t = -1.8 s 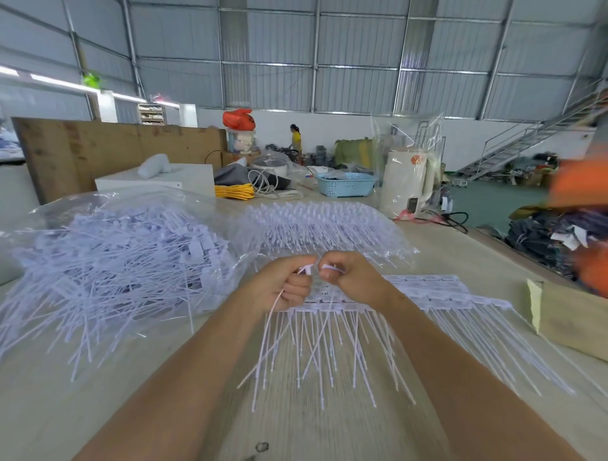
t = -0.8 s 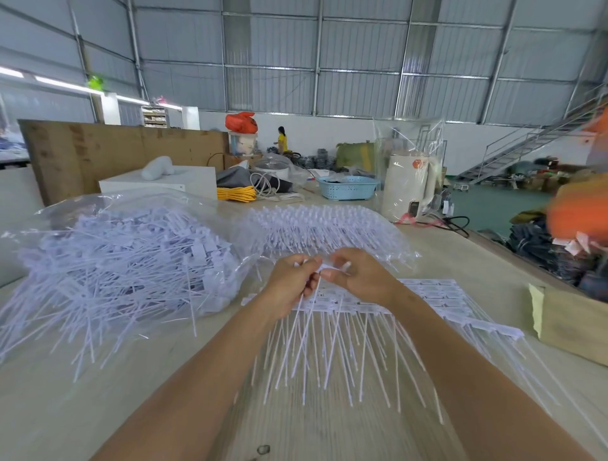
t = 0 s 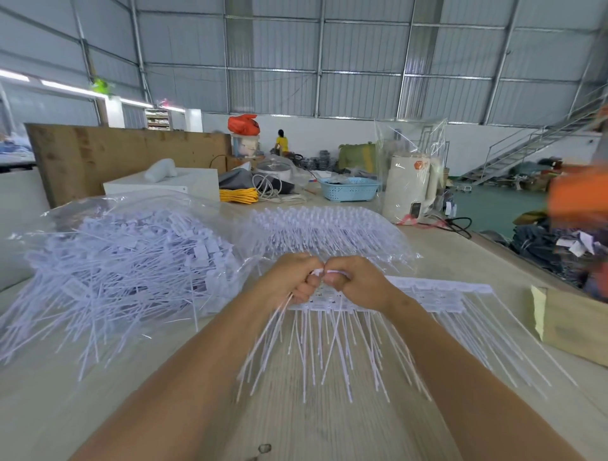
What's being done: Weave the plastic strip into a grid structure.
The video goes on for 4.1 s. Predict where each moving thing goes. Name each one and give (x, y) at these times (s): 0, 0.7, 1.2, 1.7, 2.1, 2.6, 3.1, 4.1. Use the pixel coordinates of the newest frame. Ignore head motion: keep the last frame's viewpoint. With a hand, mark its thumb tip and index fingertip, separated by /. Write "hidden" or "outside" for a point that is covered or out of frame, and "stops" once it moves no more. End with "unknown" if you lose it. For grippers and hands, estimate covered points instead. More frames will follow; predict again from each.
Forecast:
white plastic seal-tie strip: (409, 284) (416, 306) (420, 310) (426, 316) (407, 269) (419, 293) (420, 299) (425, 318)
bunch of loose white seal ties: (304, 280) (301, 278) (316, 282) (312, 276) (314, 283) (311, 241) (329, 232) (139, 240)
left hand: (320, 269)/(314, 268) (312, 278)/(317, 283) (324, 252)/(330, 280) (328, 260)/(326, 275) (331, 274)/(326, 276) (308, 219)/(317, 223) (327, 231)/(342, 248) (141, 241)/(144, 251)
right hand: (327, 276)/(327, 284) (322, 281)/(321, 287) (332, 277)/(322, 274) (328, 275)/(331, 289) (334, 276)/(334, 280) (299, 258)/(310, 267) (322, 251)/(333, 264) (312, 278)/(340, 286)

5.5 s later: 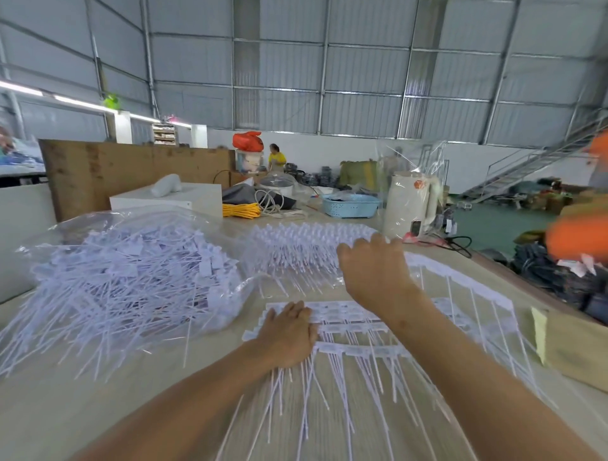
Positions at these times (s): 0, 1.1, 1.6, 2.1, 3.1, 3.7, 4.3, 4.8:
white plastic seal-tie strip: (442, 272) (399, 326) (404, 317) (408, 323) (407, 312) (414, 336) (400, 299) (404, 307)
stack of white seal-tie strips: (356, 314) (401, 315) stops
left hand: (313, 321)/(307, 305) (317, 290)/(320, 305) (305, 277)/(314, 289) (305, 272)/(322, 292) (321, 280)/(313, 292) (321, 281)/(319, 294) (319, 278)/(322, 292) (315, 255)/(330, 284)
right hand: (353, 256)/(348, 248) (333, 307)/(337, 321) (332, 292)/(339, 300) (326, 295)/(336, 306) (322, 293)/(327, 302) (328, 290)/(319, 277) (329, 289)/(321, 286) (326, 281)/(329, 284)

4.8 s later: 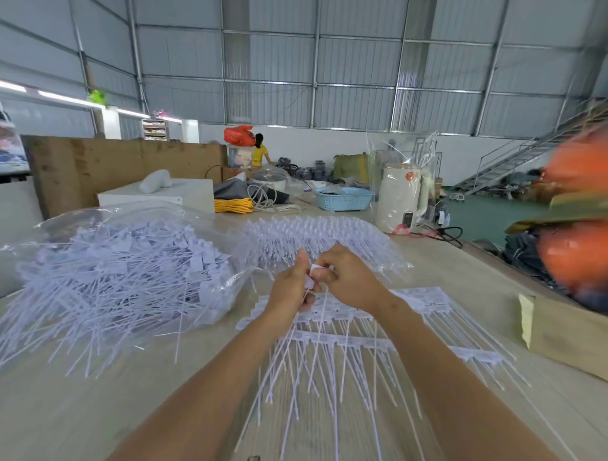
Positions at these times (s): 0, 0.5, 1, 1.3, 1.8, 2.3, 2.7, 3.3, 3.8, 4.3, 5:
white plastic seal-tie strip: (394, 297) (395, 309) (390, 302) (409, 297) (398, 306) (395, 305) (396, 307) (346, 289) (338, 289) (327, 277) (332, 287)
bunch of loose white seal ties: (308, 284) (298, 282) (303, 282) (301, 263) (187, 243) hidden hidden hidden hidden hidden hidden
left hand: (306, 248)/(321, 276) (311, 271)/(313, 282) (316, 271)/(312, 286) (312, 241)/(308, 252) (186, 248)/(182, 255) (206, 244)/(186, 221) (251, 217)/(230, 218) (313, 275)/(314, 286) (321, 272)/(313, 286) (313, 250)/(330, 276) (320, 269)/(311, 282)
right hand: (317, 273)/(320, 276) (321, 284)/(328, 294) (320, 286)/(316, 285) (344, 267)/(345, 271) (335, 274)/(337, 277) (333, 276)/(335, 280) (331, 275)/(332, 281) (322, 285)/(325, 279) (326, 283)/(326, 284) (322, 275)/(316, 265) (321, 285)/(321, 288)

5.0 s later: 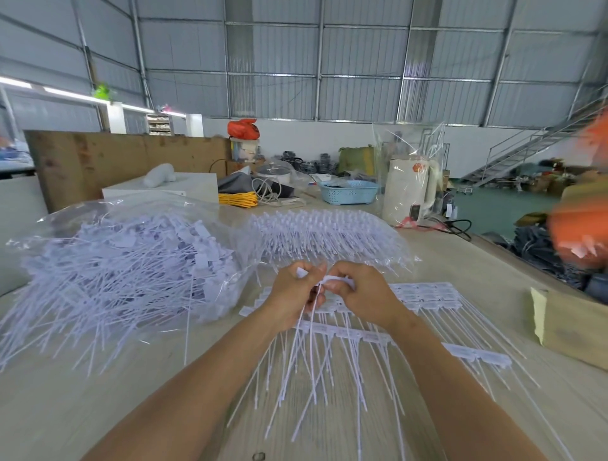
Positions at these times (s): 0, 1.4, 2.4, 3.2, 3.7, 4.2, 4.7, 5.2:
white plastic seal-tie strip: (337, 281) (347, 273) (338, 279) (390, 242) (337, 261) (349, 242) hidden hidden
white plastic seal-tie strip: (375, 336) (375, 336) (375, 336) (375, 336) (375, 336) (375, 336) (375, 336) (363, 334)
bunch of loose white seal ties: hidden hidden hidden (319, 278) (327, 283) (328, 274) (174, 245) hidden
left hand: (325, 263)/(316, 277) (200, 231)/(180, 224) (320, 269)/(324, 285) (328, 262)/(323, 270) (321, 235)/(349, 262) (341, 263)/(347, 264) (182, 241)/(182, 249) (202, 212)/(207, 191)
right hand: (326, 279)/(326, 282) (334, 270)/(336, 270) (335, 280)/(325, 262) (378, 240)/(374, 240) (321, 261)/(319, 265) (352, 237)/(350, 230) (335, 271)/(340, 271) (322, 306)/(334, 297)

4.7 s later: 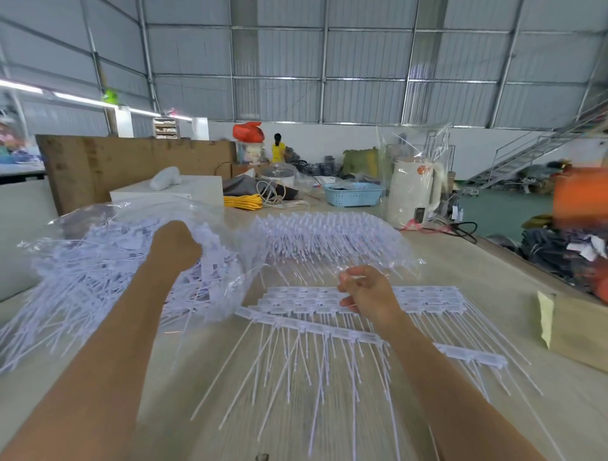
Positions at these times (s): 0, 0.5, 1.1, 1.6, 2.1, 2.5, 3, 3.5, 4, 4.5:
white plastic seal-tie strip: (368, 337) (367, 337) (358, 323) (354, 297) (394, 313) (396, 321) (396, 296) (397, 313) (379, 321) (370, 322)
stack of white seal-tie strips: (342, 300) (342, 300) (357, 291) (348, 290) (371, 291) stops
bunch of loose white seal ties: hidden hidden hidden hidden hidden hidden hidden (301, 292) (297, 288) (281, 269)
left hand: (188, 244)/(188, 251) (208, 215)/(213, 194) (322, 305)/(302, 314) (314, 287)/(296, 310) (309, 281)/(301, 286) (312, 265)/(305, 289) (309, 272)/(303, 291) (296, 238)/(327, 274) (301, 261)/(304, 283) (299, 253)/(303, 270)
right hand: (339, 273)/(344, 273) (326, 309)/(338, 300) (368, 331)/(357, 312) (367, 299)/(356, 291) (321, 284)/(316, 277) (308, 298)/(316, 298) (306, 291)/(304, 288) (298, 274)/(298, 265) (362, 295)/(361, 291) (297, 276)/(313, 299)

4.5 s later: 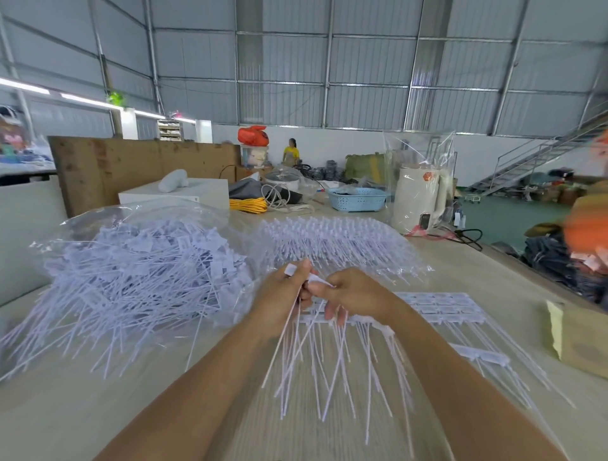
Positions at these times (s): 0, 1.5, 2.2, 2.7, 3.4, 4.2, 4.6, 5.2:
white plastic seal-tie strip: (389, 330) (435, 329) (429, 333) (430, 334) (426, 336) (417, 318) (415, 319) (413, 308)
bunch of loose white seal ties: (292, 274) (198, 205) hidden hidden hidden hidden hidden hidden
left hand: (310, 257)/(314, 275) (214, 195)/(207, 204) (216, 230)/(201, 211) (298, 202)/(296, 205) (328, 274)/(321, 291) (320, 239)/(341, 275) (331, 263)/(334, 280) (337, 283)/(324, 292)
right hand: (308, 281)/(323, 305) (339, 273)/(340, 272) (330, 272)/(337, 273) (320, 280)/(331, 278) (321, 293)/(324, 296) (313, 274)/(321, 265) (316, 292)/(334, 287) (320, 307)/(337, 307)

